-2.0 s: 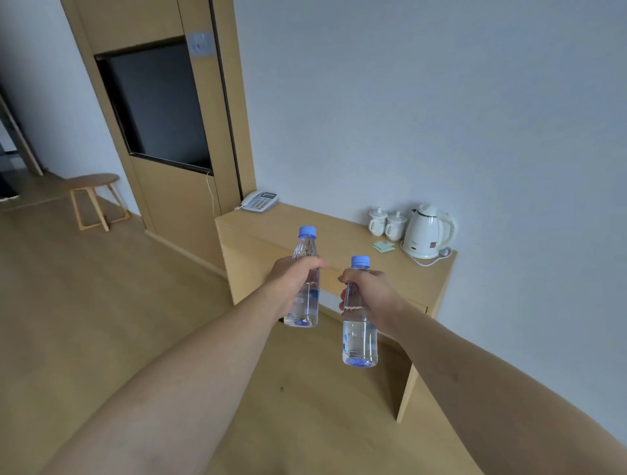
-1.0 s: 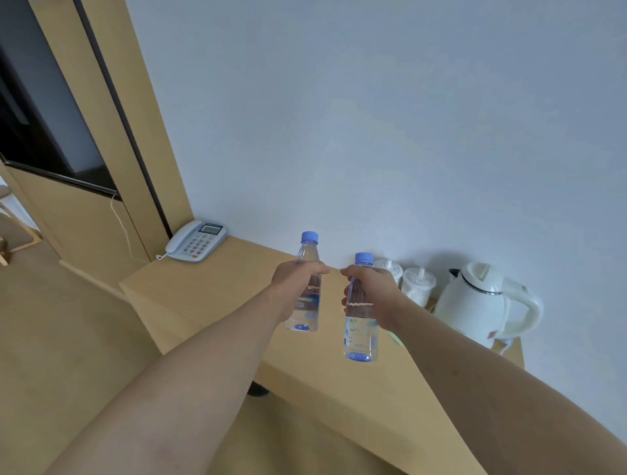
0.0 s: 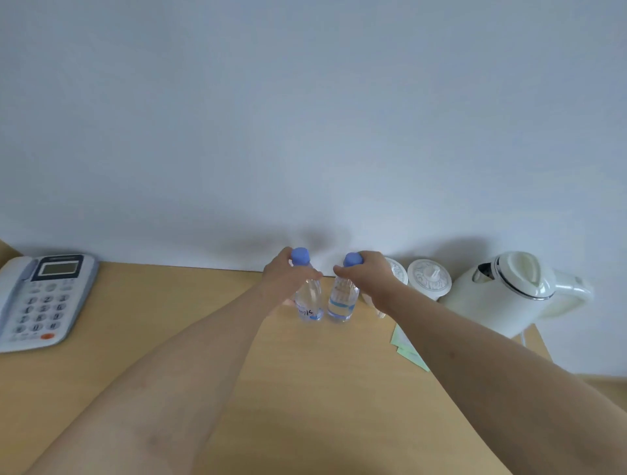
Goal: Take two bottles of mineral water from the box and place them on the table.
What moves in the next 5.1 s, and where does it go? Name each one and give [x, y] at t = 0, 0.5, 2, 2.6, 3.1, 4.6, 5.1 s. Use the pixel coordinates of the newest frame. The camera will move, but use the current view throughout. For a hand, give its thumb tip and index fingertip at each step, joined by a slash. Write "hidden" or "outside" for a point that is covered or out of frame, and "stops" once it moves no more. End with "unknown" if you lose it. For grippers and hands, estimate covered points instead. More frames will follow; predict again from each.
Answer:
clear water bottle with pale blue cap: [307, 289] [313, 273] [308, 265] [344, 301] hidden hidden hidden
clear water bottle with pale blue cap: [345, 290] [338, 271] [333, 267] [376, 302] hidden hidden hidden
left hand: [320, 271]/[305, 264] [324, 262]/[311, 253] [316, 255]/[314, 237] [539, 357]/[539, 319] unknown
right hand: [336, 270]/[345, 269] [341, 259]/[348, 252] [333, 259]/[353, 250] [566, 402]/[604, 372] unknown

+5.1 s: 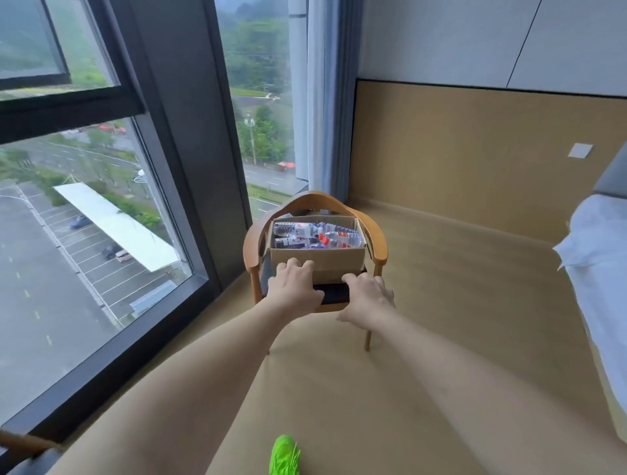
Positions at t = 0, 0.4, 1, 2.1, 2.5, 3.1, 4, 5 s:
red-capped water bottle with red label: hidden hidden [344, 229] [346, 247] [341, 242] [339, 234] [315, 216] outside
red-capped water bottle with red label: [336, 242] [336, 242] [336, 242] [338, 242] [341, 238] [350, 233] [330, 209] [147, 397]
left hand: [320, 289]/[313, 270] [317, 227]/[313, 214] [335, 223]/[332, 216] [338, 244]/[340, 242] [334, 239]/[336, 238] [342, 227]/[333, 227] [320, 204]/[313, 213] [93, 440]/outside
right hand: [333, 313]/[342, 286] [326, 250]/[339, 231] [344, 230]/[349, 221] [342, 242]/[341, 238] [344, 240]/[349, 235] [346, 237]/[354, 232] [319, 198]/[321, 206] [122, 418]/[122, 425]

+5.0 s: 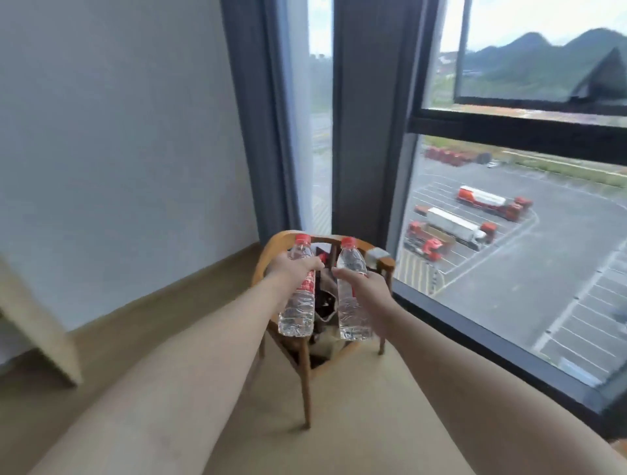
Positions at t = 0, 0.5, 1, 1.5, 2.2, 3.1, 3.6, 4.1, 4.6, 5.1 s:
red-capped water bottle with red label: [299, 287] outside outside outside outside outside outside outside outside outside
red-capped water bottle with red label: [352, 289] [78, 306] outside outside outside outside outside outside outside outside
left hand: [324, 263]/[311, 259] [23, 299]/[8, 302] outside outside outside outside outside outside outside outside
right hand: [331, 270]/[335, 278] [35, 304]/[58, 307] outside outside outside outside outside outside outside outside

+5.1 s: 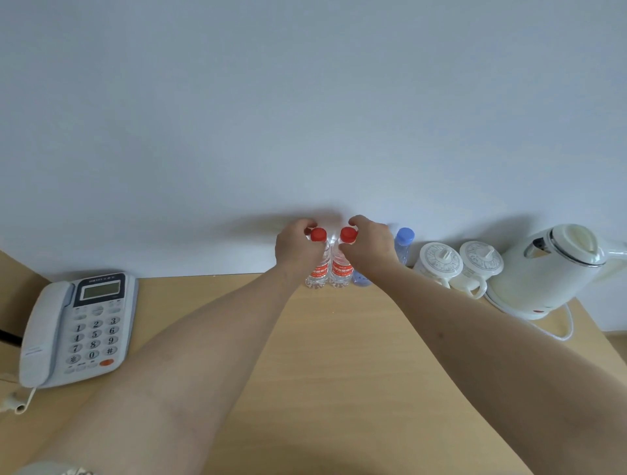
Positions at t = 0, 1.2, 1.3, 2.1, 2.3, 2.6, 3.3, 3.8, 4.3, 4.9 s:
left hand: [319, 238]/[315, 223] outside outside unknown
right hand: [349, 243]/[351, 226] outside outside unknown

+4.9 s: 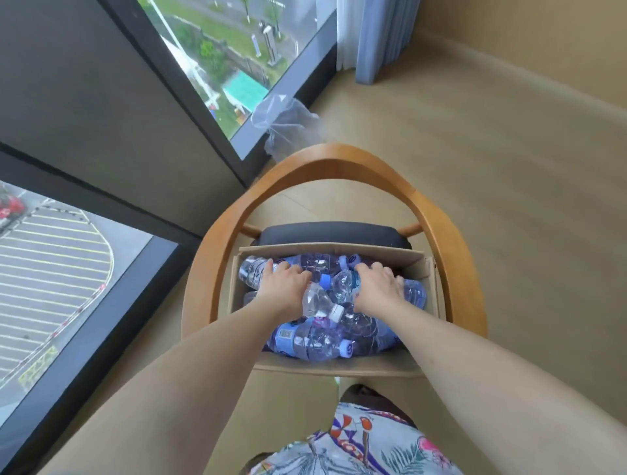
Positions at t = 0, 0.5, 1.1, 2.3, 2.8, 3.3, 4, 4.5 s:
white-capped ribbed water bottle: [289, 287] [293, 287] [175, 356] hidden hidden hidden hidden hidden
ribbed water bottle with dark blue cap: [374, 288] [369, 287] [262, 358] hidden hidden hidden hidden hidden
left hand: [291, 305]/[304, 278] [297, 309]/[306, 267] [183, 350]/[202, 305] unknown
right hand: [356, 297]/[359, 270] [352, 303]/[360, 265] [237, 317]/[255, 295] unknown

